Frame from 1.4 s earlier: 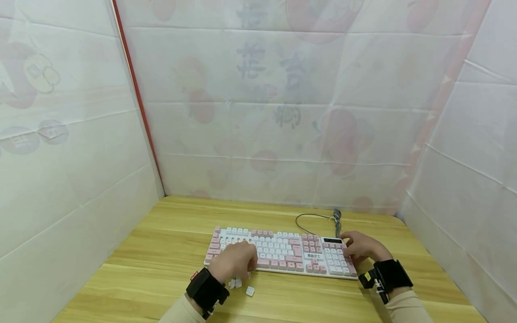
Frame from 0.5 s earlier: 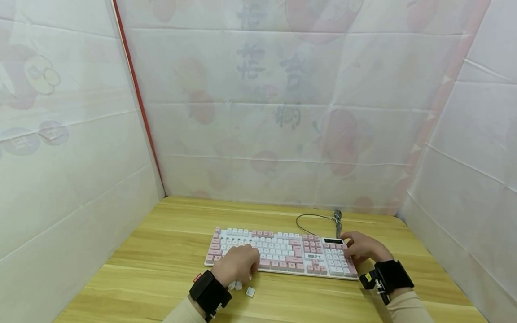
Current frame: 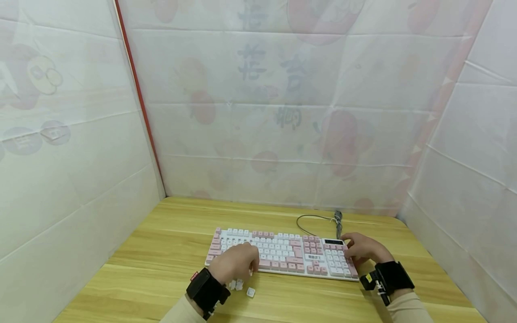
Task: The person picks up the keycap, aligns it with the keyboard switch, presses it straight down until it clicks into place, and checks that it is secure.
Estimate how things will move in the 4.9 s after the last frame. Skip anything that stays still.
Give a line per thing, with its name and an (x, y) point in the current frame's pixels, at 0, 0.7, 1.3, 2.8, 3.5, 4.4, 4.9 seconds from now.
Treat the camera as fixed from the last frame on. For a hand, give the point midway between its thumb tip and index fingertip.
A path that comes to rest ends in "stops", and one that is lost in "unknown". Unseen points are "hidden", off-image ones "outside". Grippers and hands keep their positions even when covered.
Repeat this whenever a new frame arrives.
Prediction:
white keycap: (250, 273) (245, 262) (243, 254) (241, 241) (246, 237) (249, 234) (250, 234)
left hand: (252, 280) (248, 269) (246, 261) (246, 246) (251, 241) (254, 237) (256, 238)

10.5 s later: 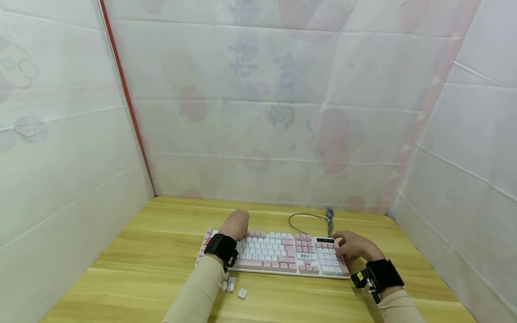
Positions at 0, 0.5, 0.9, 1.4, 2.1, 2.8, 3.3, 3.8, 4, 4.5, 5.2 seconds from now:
left hand: (246, 236) (245, 236) (243, 236) (245, 238) (245, 239) (246, 243) (244, 248) (246, 255) (249, 258) (253, 271) (256, 288)

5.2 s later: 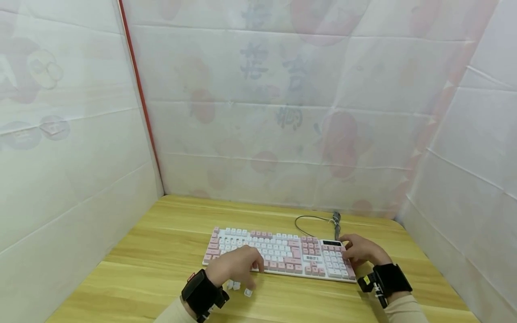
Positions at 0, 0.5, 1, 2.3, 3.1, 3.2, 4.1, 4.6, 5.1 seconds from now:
white keycap: (248, 293) (248, 293) (250, 292) (253, 283) (251, 276) (250, 273) (249, 260) (244, 256) (241, 251)
left hand: (262, 288) (256, 296) (254, 299) (254, 291) (251, 285) (253, 283) (252, 266) (251, 265) (250, 261)

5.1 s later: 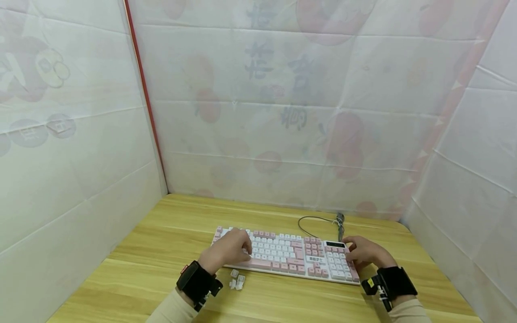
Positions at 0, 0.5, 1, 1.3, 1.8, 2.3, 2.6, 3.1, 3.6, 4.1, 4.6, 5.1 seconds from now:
white keycap: (244, 250) (242, 244) (238, 243) (236, 241) (233, 238) (230, 234) (230, 233) (235, 228) (236, 231) (234, 232) (232, 233) (230, 234)
left hand: (253, 261) (248, 252) (245, 252) (243, 249) (239, 244) (235, 240) (235, 239) (241, 234) (241, 234) (238, 235) (235, 237) (233, 238)

